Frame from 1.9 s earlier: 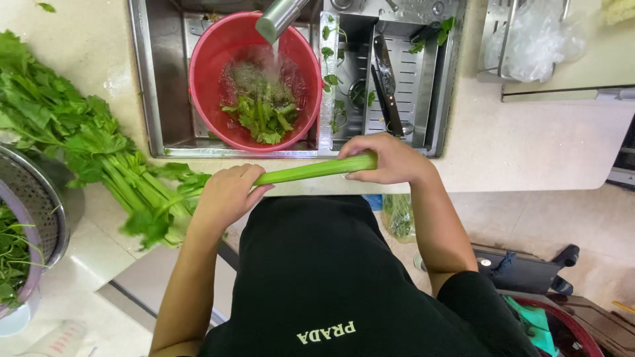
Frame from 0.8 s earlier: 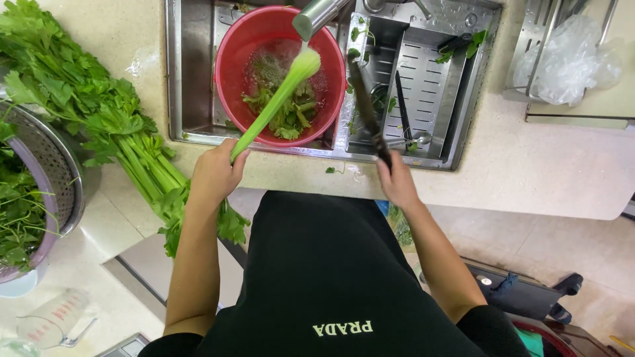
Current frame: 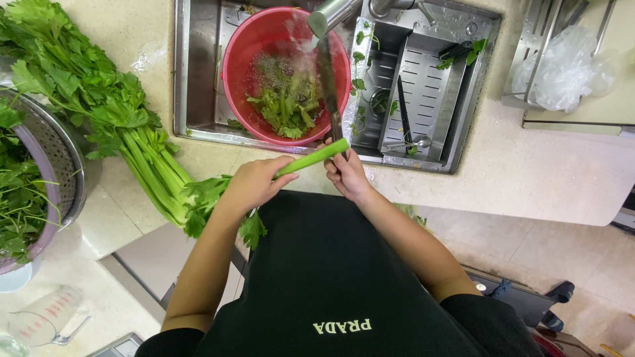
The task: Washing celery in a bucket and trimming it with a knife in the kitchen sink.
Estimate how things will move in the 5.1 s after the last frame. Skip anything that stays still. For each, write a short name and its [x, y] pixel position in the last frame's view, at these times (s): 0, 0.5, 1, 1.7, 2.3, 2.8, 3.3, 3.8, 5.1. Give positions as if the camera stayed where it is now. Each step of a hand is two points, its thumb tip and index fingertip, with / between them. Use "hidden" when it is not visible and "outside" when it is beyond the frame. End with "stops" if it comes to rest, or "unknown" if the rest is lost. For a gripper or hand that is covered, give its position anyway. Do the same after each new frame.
dark-handled kitchen knife: [330, 94] [364, 107] [294, 85] [333, 106] [290, 123] [297, 131] [367, 119] [408, 97] [352, 130]
leafy celery bunch: [109, 119] [109, 119] [109, 119] [109, 119] [109, 119] [109, 119] [109, 119] [109, 119] [139, 146]
leafy celery stalk: [270, 176] [260, 146] [263, 119] [251, 122] [250, 140] [251, 124] [293, 95] stops
cluster of celery stalks: hidden hidden hidden hidden [177, 90] [214, 100] [186, 103] hidden hidden
left hand: [296, 177]/[294, 161] [259, 155]/[255, 146] [254, 131]/[250, 129] [265, 129]/[256, 128] [247, 143]/[240, 135] [255, 112]/[254, 116] [271, 89]/[229, 54] [173, 164]/[113, 160] [144, 184]/[122, 187]
right hand: [334, 150]/[329, 143] [361, 149]/[357, 153] [319, 153]/[325, 139] [352, 161]/[353, 152] [322, 166]/[324, 157] [320, 163]/[326, 158] [378, 168]/[379, 164] [405, 138]/[420, 126] [182, 183]/[176, 156]

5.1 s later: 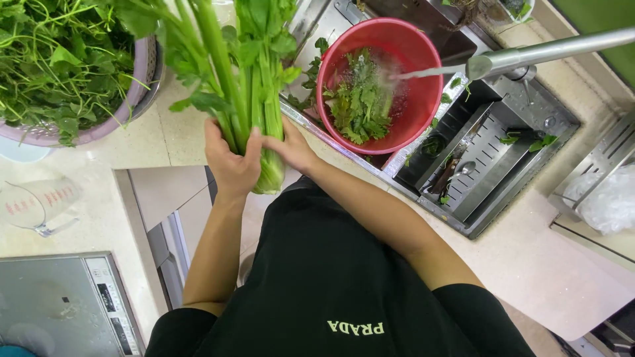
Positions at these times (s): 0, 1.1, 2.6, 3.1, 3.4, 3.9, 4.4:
dark-handled kitchen knife: [449, 169] [449, 169] [485, 182] [508, 173] [523, 173] [471, 162] [428, 150]
leafy celery bunch: [248, 89] [274, 55] stops
cluster of celery stalks: hidden hidden [340, 85] [345, 112] [365, 135] [330, 170] [323, 147]
left hand: [254, 130]/[234, 122] [301, 161]/[285, 135] [408, 177]/[409, 170] [398, 241]/[409, 213] [370, 159]/[400, 129] [335, 183]/[326, 167] [324, 154]/[306, 148]
right hand: [262, 140]/[264, 112] [312, 145]/[297, 123] [463, 202]/[454, 205] [443, 207]/[454, 202] [460, 210]/[471, 202] [440, 192]/[435, 185] [414, 200]/[415, 193]

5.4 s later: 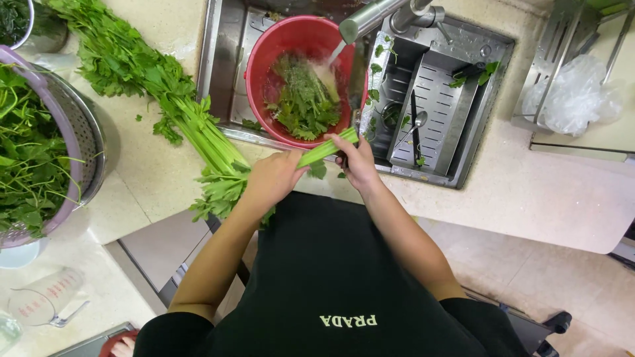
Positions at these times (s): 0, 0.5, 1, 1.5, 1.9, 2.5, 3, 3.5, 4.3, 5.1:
dark-handled kitchen knife: [353, 111] [384, 104] [345, 124] [313, 137] [333, 123] [393, 126] [413, 114] [425, 115] stops
leafy celery bunch: [169, 94] [169, 94] [169, 94] [169, 94] [169, 94] [169, 94] [173, 101] [180, 109] [186, 111] [179, 99]
cluster of celery stalks: [283, 167] [294, 164] [261, 133] [264, 135] [251, 123] [296, 103] stops
celery stalk with yellowish leaves: hidden hidden hidden hidden hidden hidden hidden [164, 110] [58, 149] [121, 120]
left hand: [305, 168]/[294, 157] [290, 182]/[280, 175] [255, 150]/[250, 144] [266, 144]/[263, 137] [268, 116]/[264, 127] [265, 103]/[260, 88] [214, 147]/[200, 151] [195, 146]/[194, 146] [164, 165]/[142, 163] [239, 153]/[225, 148]
right hand: [337, 140]/[336, 135] [361, 127]/[360, 124] [358, 177]/[359, 174] [331, 160]/[337, 153] [350, 168]/[353, 169] [396, 169]/[397, 168] [391, 139]/[399, 125] [218, 157]/[224, 139] [188, 130]/[188, 126] [276, 118]/[246, 146]

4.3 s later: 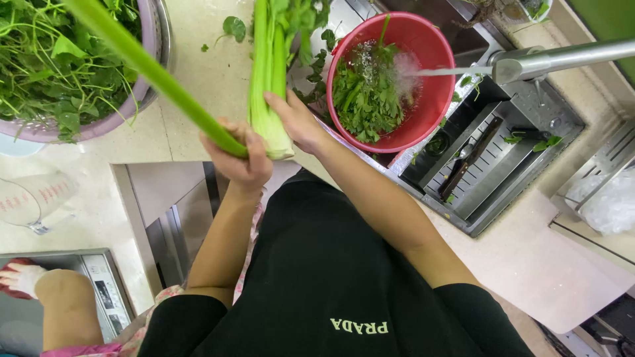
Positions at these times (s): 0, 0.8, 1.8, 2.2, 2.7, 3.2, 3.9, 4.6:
dark-handled kitchen knife: [471, 157] [471, 157] [471, 157] [485, 158] [433, 155] [408, 132] [461, 145] [401, 143]
leafy celery bunch: [271, 69] [263, 49] stops
celery stalk with yellowish leaves: [154, 74] [224, 65] [344, 141] [325, 130] [321, 130] [317, 137] [317, 124] [328, 120]
left hand: [252, 131]/[232, 121] [333, 149]/[320, 137] [380, 160]/[372, 148] [362, 143]/[361, 125] [354, 140]/[347, 128] [368, 148]/[364, 133] [348, 142]/[335, 132] [373, 122]/[364, 119]
right hand: [272, 94]/[266, 86] [388, 130]/[338, 142] [446, 188]/[470, 190] [447, 178]/[463, 182] [430, 205]/[428, 203] [400, 176]/[401, 175] [442, 188]/[427, 188] [399, 170]/[407, 164]

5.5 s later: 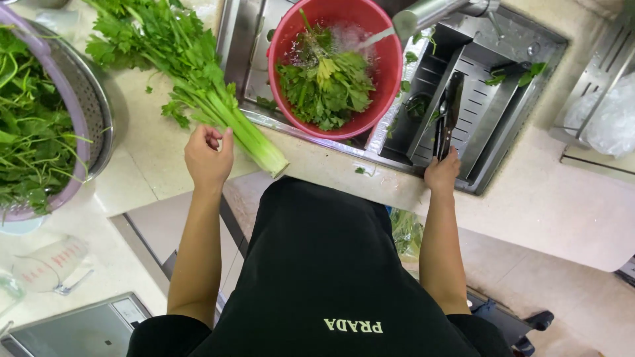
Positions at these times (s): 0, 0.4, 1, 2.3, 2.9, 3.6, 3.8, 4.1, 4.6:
dark-handled kitchen knife: [449, 117] [435, 114] [435, 114] [435, 114] [435, 114] [457, 106] [461, 112] [405, 122] [364, 110]
leafy celery bunch: [198, 84] [201, 101] [217, 98] [216, 98] [199, 91] stops
leafy celery stalk: hidden hidden [204, 89] [79, 167] [175, 117] [285, 150] [279, 155] [275, 145] [275, 152]
left hand: [230, 131]/[218, 139] [226, 129]/[228, 134] [225, 142]/[211, 133] [199, 186]/[172, 171] [293, 146]/[277, 127] [296, 161]/[302, 140] [305, 155]/[306, 133] [295, 146]/[295, 132] [303, 145]/[302, 132]
right hand: [435, 155]/[450, 143] [272, 159]/[272, 129] [246, 152]/[246, 132] [240, 156]/[250, 124] [312, 155]/[305, 138] [429, 138]/[452, 133] [440, 145]/[450, 139] [418, 174]/[424, 160] [368, 153]/[372, 145]

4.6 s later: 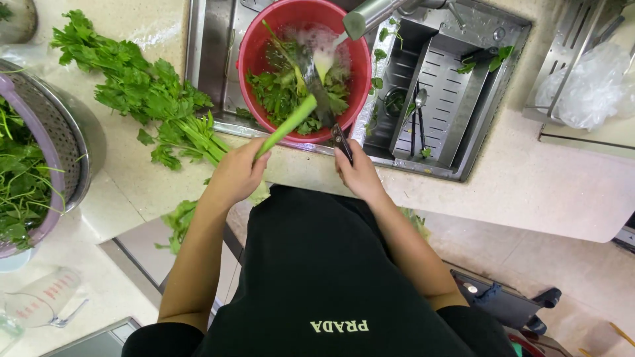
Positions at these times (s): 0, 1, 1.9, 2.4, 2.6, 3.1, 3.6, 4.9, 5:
dark-handled kitchen knife: [326, 112] [334, 67] [428, 122] [435, 103] stops
leafy celery bunch: [169, 111] [169, 111] [169, 111] [187, 128] [183, 130] [205, 106] [202, 101] [165, 97] [165, 97]
leafy celery stalk: [248, 162] [259, 122] [294, 86] stops
leafy celery stalk: hidden hidden hidden hidden [193, 142] [84, 149] [27, 245] [222, 150] [256, 148]
left hand: [266, 153]/[266, 139] [271, 126]/[259, 126] [244, 123]/[235, 112] [229, 158]/[223, 163] [217, 159]/[215, 162] [161, 172]/[169, 167] [62, 236]/[79, 212] [291, 180]/[278, 151] [291, 168]/[280, 138]
right hand: [337, 154]/[342, 145] [346, 152]/[353, 132] [422, 154]/[431, 146] [322, 157]/[319, 146] [243, 178]/[244, 153] [213, 156]/[213, 145] [235, 150]/[252, 130] [363, 139]/[348, 143] [385, 147]/[369, 147]

